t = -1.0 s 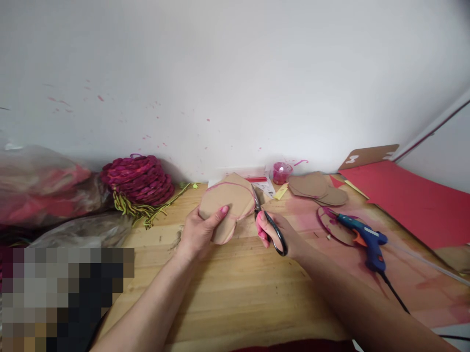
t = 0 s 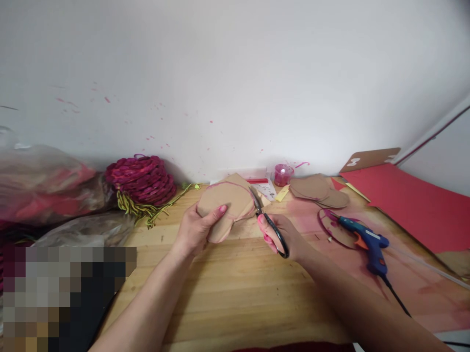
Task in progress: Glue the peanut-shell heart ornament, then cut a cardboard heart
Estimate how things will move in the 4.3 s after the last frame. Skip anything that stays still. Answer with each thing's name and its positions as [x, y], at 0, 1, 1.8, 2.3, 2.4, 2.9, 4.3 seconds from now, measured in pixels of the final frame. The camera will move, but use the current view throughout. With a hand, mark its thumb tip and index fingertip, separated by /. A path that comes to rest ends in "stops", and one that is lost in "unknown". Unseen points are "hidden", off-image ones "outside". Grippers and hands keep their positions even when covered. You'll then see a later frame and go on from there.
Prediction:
cardboard heart: [225, 207] [218, 207] [219, 216] [220, 215] [219, 215] [222, 214] [218, 218]
left hand: [229, 206]/[221, 197] [222, 206]/[216, 198] [221, 215]/[218, 208] [222, 217]/[220, 209] [222, 218]/[219, 209] [226, 215]/[222, 207] [221, 222]/[219, 214]
right hand: [257, 216]/[269, 234] [250, 224]/[268, 238] [247, 229]/[264, 242] [248, 228]/[267, 243] [248, 229]/[267, 243] [253, 221]/[263, 241] [250, 232]/[269, 242]

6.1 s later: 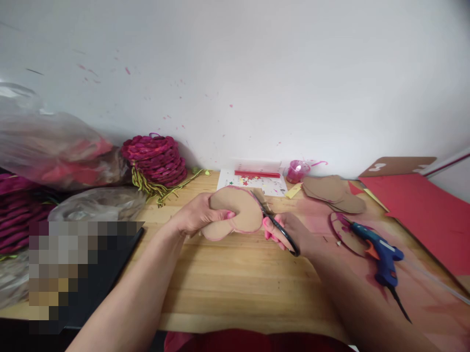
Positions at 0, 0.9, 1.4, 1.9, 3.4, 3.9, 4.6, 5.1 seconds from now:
cardboard heart: [235, 211] [227, 211] [224, 208] hidden hidden [233, 195] stops
black-handled scissors: [276, 225] [271, 223] [282, 239] [282, 239] [272, 221] stops
left hand: [237, 215]/[236, 207] [226, 216]/[229, 206] [225, 214]/[226, 199] unknown
right hand: [259, 223]/[270, 240] [256, 227]/[268, 240] [272, 232]/[272, 258] [267, 232]/[274, 260] [261, 209]/[257, 226] [261, 210]/[261, 228] [262, 212]/[269, 233] [259, 214]/[270, 234]

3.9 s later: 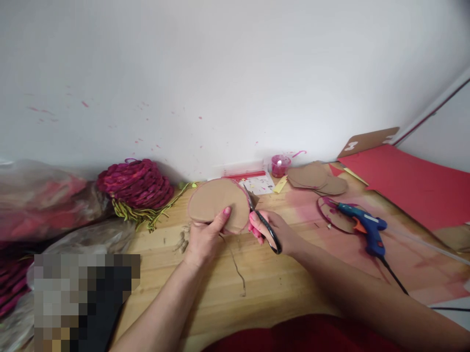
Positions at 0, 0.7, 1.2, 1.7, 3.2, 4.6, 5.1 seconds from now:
black-handled scissors: [262, 222] [263, 224] [262, 223] [260, 223] [263, 220] [264, 218] [264, 210]
thin cardboard strip: [238, 271] [238, 278] [234, 280] [225, 281] [219, 281] [218, 278] [220, 274]
left hand: [228, 209]/[218, 196] [229, 210]/[216, 195] [229, 208]/[215, 192] [227, 207]/[213, 191] [232, 216]/[223, 195] [231, 216]/[222, 194] [233, 215]/[227, 199]
right hand: [248, 214]/[253, 230] [250, 215]/[262, 233] [247, 218]/[263, 234] [244, 221]/[262, 234] [246, 219]/[264, 231] [247, 219]/[262, 230] [248, 214]/[260, 225]

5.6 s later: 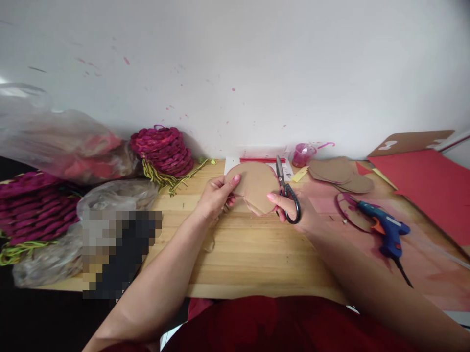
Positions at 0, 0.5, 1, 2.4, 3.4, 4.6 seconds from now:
cardboard heart: [253, 187] [229, 162] [241, 172] [241, 174] [243, 177] [243, 178]
black-handled scissors: [286, 191] [270, 210] [269, 214] stops
thin cardboard strip: [212, 240] [228, 237] stops
left hand: [241, 176]/[234, 189] [213, 159]/[213, 172] [228, 166]/[226, 180] [232, 168]/[226, 182] [235, 171]/[231, 183] [235, 172]/[231, 183]
right hand: [268, 193]/[275, 205] [257, 213]/[268, 226] [256, 219]/[267, 229] [254, 221]/[276, 226] stops

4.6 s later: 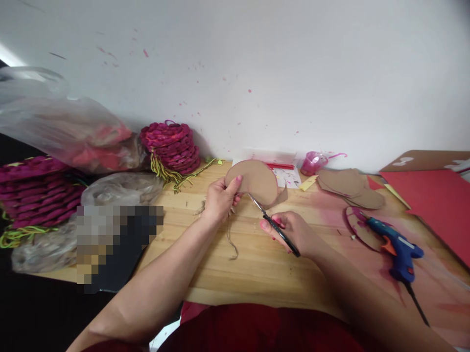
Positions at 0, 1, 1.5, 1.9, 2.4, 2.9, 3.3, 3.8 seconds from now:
cardboard heart: [252, 182] [253, 181] [252, 179] [253, 180] [252, 180] [252, 179] [252, 181] [246, 174]
left hand: [244, 175]/[238, 186] [243, 174]/[238, 187] [243, 173]/[236, 186] [243, 174]/[236, 187] [243, 172]/[235, 185] [244, 174]/[237, 186] [243, 173]/[237, 186] [236, 168]/[231, 180]
right hand: [259, 225]/[281, 236] [259, 225]/[276, 237] [259, 226]/[276, 237] [259, 226]/[277, 237] [260, 227]/[278, 236] [260, 228]/[278, 237] [259, 226]/[277, 237] [255, 234]/[278, 237]

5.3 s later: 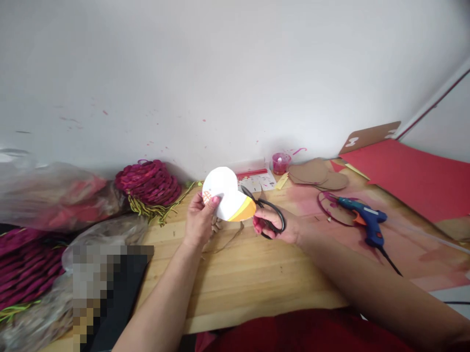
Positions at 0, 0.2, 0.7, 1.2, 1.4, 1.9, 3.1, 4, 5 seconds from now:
cardboard heart: [228, 196] [227, 197] [235, 199] [231, 199] [222, 194] [220, 194] [226, 195] [274, 169] [280, 169]
black-handled scissors: [264, 210] [271, 197] [273, 195] [272, 194] [266, 205] [263, 213] [270, 198] [304, 174] [310, 175]
curved cardboard offcut: [252, 207] [252, 207] [252, 207] [252, 207] [252, 207] [252, 207] [252, 207] [252, 207] [261, 201]
thin cardboard strip: [231, 239] [231, 239] [231, 239] [231, 239] [231, 239] [231, 239] [231, 239] [241, 220] [284, 207]
left hand: [221, 199]/[214, 194] [221, 196]/[214, 195] [236, 206]/[231, 200] [234, 206]/[229, 200] [225, 200]/[217, 193] [223, 200]/[216, 195] [226, 204]/[226, 199] [237, 224]/[232, 213] [257, 213]/[256, 209]
right hand: [252, 208]/[255, 219] [258, 196]/[257, 206] [256, 200]/[262, 206] [258, 196]/[260, 207] [253, 204]/[258, 216] [250, 215]/[261, 225] [265, 189]/[262, 209] [286, 175]/[284, 174] [297, 173]/[296, 177]

